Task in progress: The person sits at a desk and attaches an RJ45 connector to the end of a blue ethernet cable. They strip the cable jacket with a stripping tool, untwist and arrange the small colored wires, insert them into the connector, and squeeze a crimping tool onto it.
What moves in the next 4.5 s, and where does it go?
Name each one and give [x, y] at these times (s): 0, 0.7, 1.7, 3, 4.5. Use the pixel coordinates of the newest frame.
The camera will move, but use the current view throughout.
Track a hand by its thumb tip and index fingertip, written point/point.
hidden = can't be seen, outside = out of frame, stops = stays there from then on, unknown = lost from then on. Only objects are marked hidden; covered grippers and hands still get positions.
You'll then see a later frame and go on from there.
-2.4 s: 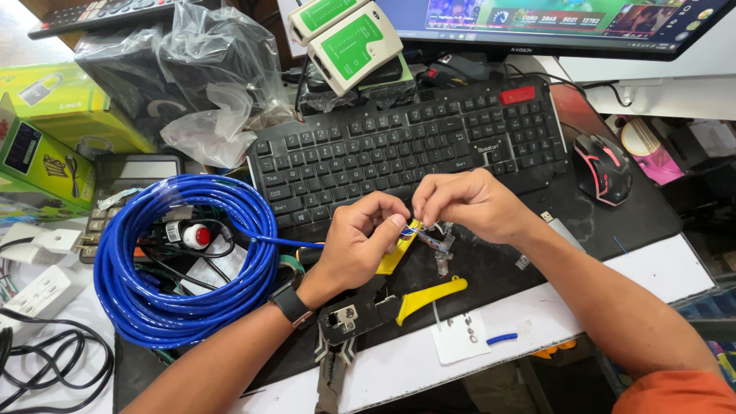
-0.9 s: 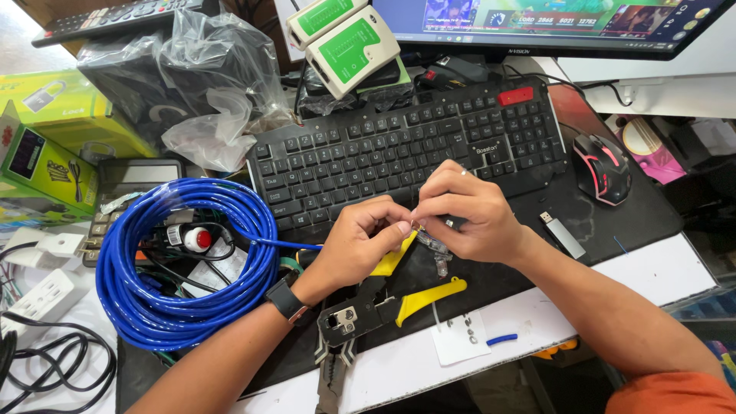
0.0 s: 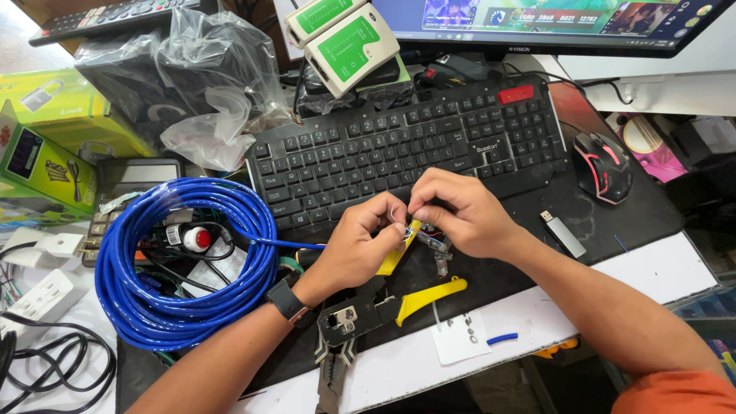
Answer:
blue ethernet cable end: [406, 230] [406, 234] [397, 218] [428, 233] [402, 234]
left hand: [403, 226]/[400, 227] [395, 234]/[394, 237] [369, 170]/[411, 193] [432, 246]/[420, 235] [407, 222]/[401, 237]
right hand: [417, 213]/[418, 212] [424, 200]/[421, 203] [427, 195]/[425, 206] [424, 200]/[433, 208] [433, 227]/[433, 228]

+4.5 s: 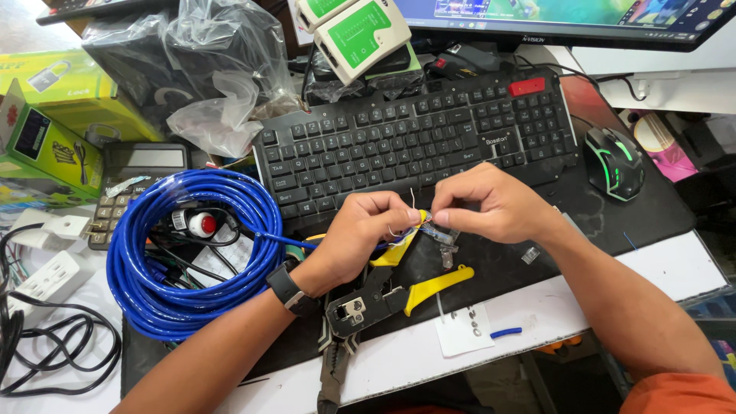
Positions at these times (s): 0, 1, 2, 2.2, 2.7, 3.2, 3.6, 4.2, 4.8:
left hand: [415, 214]/[409, 229] [415, 211]/[417, 220] [423, 220]/[425, 223] [422, 220]/[423, 226] [412, 210]/[415, 217] [409, 205]/[415, 211] [409, 203]/[414, 209] stops
right hand: [441, 219]/[442, 221] [445, 210]/[445, 207] [435, 205]/[440, 210] [434, 202]/[439, 208] [428, 232]/[425, 216] [416, 225]/[416, 217] [429, 228]/[425, 223] [394, 260]/[426, 223] [418, 229]/[422, 218]

